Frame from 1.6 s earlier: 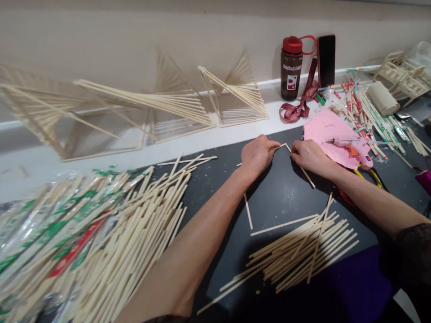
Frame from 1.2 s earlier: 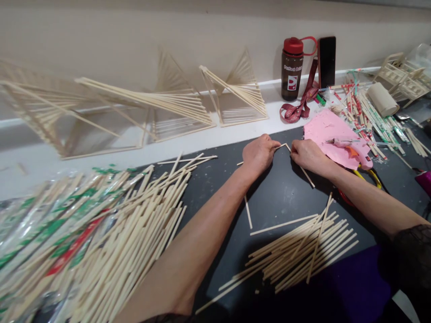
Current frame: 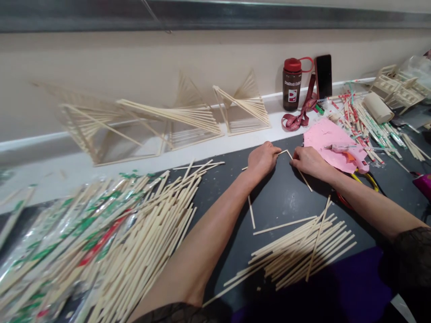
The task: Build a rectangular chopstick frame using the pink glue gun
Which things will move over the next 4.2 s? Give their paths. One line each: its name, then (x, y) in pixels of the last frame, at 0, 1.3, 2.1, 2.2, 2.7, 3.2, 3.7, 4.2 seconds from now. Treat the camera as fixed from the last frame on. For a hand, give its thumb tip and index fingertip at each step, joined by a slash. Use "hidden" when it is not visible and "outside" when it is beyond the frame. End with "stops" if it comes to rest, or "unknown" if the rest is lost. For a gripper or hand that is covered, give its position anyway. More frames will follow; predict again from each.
pink glue gun: (349, 152) (351, 155) (355, 136) (359, 133) (328, 146) (302, 155) (290, 148) (299, 132)
wooden chopstick: (251, 210) (251, 210) (251, 210) (251, 210) (251, 210) (251, 210) (254, 200) hidden
L-shaped pair of glued chopsticks: (281, 153) (272, 156) stops
left hand: (277, 154)/(280, 155) (261, 209)/(263, 199) (282, 221)/(284, 212) (289, 220)/(291, 212) (305, 229)/(311, 223) (283, 239)/(290, 229) (256, 189)/(247, 194) unknown
right hand: (293, 160)/(294, 160) (366, 158)/(360, 157) (364, 150)/(362, 154) (367, 147)/(366, 151) (343, 175)/(337, 169) (313, 180)/(311, 183) (289, 172)/(297, 168) (300, 161)/(294, 149)

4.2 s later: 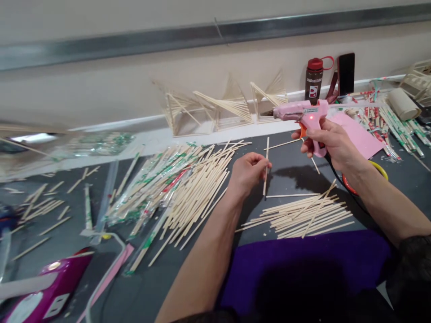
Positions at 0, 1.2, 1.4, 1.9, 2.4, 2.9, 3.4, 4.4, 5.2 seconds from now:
pink glue gun: (308, 115) (293, 137) (290, 149) (297, 139) (290, 134) (296, 147) stops
wooden chopstick: hidden (274, 186) (266, 182) (270, 171) (279, 177) (266, 179) (268, 180) stops
right hand: (301, 130)/(300, 126) (288, 150)/(290, 147) (289, 161)/(289, 162) (295, 149)/(296, 151) (287, 138)/(288, 145) (297, 155)/(299, 158) (293, 158)/(298, 162) (296, 159)/(301, 163) (297, 159)/(302, 165)

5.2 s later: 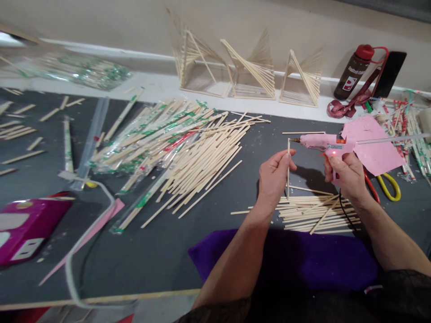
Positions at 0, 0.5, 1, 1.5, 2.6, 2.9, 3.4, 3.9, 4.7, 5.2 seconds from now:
pink glue gun: (330, 145) (340, 140) (347, 141) (349, 141) (350, 142) (350, 141) (349, 139) (318, 152) (317, 143) (318, 144)
wooden chopstick: (288, 170) (287, 154) (292, 156) (292, 156) (294, 158) (294, 157) (294, 155) (309, 177) (302, 177) (303, 180)
left hand: (289, 153)/(295, 153) (294, 153)/(297, 154) (296, 155)/(293, 156) (295, 154)/(294, 156) (296, 157)/(297, 158) (298, 156)/(297, 158) (299, 156)/(295, 157) (324, 183)/(321, 178) (320, 179)/(315, 168) (321, 180)/(321, 174)
right hand: (330, 156)/(328, 163) (340, 148)/(339, 157) (347, 150)/(337, 153) (349, 151)/(345, 163) (349, 153)/(353, 165) (348, 150)/(347, 160) (348, 148)/(340, 157) (320, 165)/(304, 163) (351, 152)/(349, 153) (347, 153)/(342, 155)

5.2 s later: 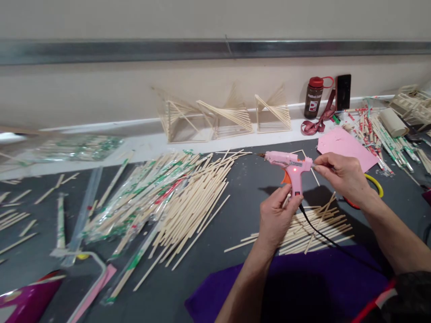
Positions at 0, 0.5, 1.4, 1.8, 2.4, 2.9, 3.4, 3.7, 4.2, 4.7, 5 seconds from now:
pink glue gun: (291, 165) (292, 166) (295, 166) (304, 160) stops
wooden chopstick: (285, 200) (287, 201) (291, 196) (261, 182) (266, 180) stops
left hand: (300, 196)/(301, 191) (300, 197)/(300, 200) (304, 195)/(302, 188) (268, 180)/(272, 185) (269, 181)/(275, 179) stops
right hand: (316, 167)/(314, 169) (315, 169)/(315, 173) (293, 176)/(283, 179) (302, 172)/(296, 173) (300, 172)/(302, 185) (303, 170)/(316, 188) stops

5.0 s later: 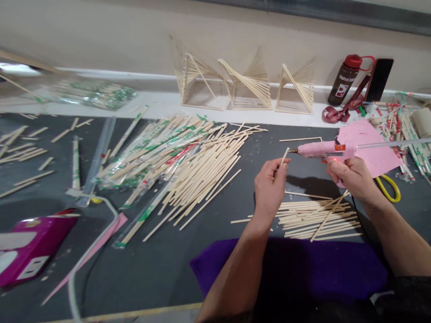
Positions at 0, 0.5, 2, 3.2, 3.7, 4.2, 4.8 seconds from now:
pink glue gun: (329, 151) (331, 150) (330, 149) (329, 144) (377, 140) (371, 141) (374, 143)
wooden chopstick: (282, 162) (282, 162) (283, 163) (286, 162) (280, 178) (281, 168) (278, 167)
L-shaped pair of glued chopsticks: (306, 139) (306, 139) (306, 139) (306, 139) (306, 139) (306, 139) (290, 139)
left hand: (284, 165)/(289, 162) (284, 165)/(290, 163) (284, 163)/(289, 160) (288, 163)/(291, 160) (291, 161)/(290, 158) (287, 154)/(285, 156) (280, 153)/(280, 155)
right hand: (327, 159)/(339, 181) (328, 159)/(340, 180) (329, 157)/(340, 180) (325, 169)/(320, 149) (372, 140)/(376, 144) (364, 140)/(378, 150) (295, 138)/(292, 139)

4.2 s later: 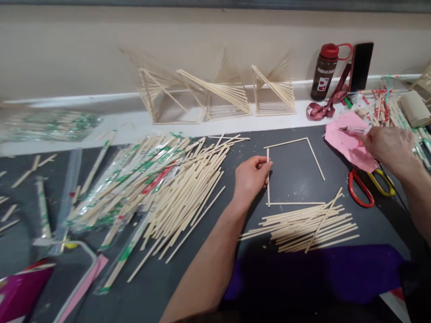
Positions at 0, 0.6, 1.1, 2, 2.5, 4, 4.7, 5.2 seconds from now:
L-shaped pair of glued chopsticks: (293, 142) (273, 145) (272, 145) (272, 145) (272, 144) (269, 145) stops
left hand: (272, 162)/(271, 163) (267, 161)/(267, 162) (265, 161)/(263, 161) (264, 161)/(261, 159) (264, 160)/(262, 157) (264, 159)/(263, 156) (263, 159)/(262, 156) (262, 159)/(260, 152)
right hand: (353, 135)/(368, 144) (280, 142)/(278, 142) (279, 142)/(277, 144) (280, 141)/(278, 143) (280, 141)/(278, 143) (275, 143)/(274, 148) stops

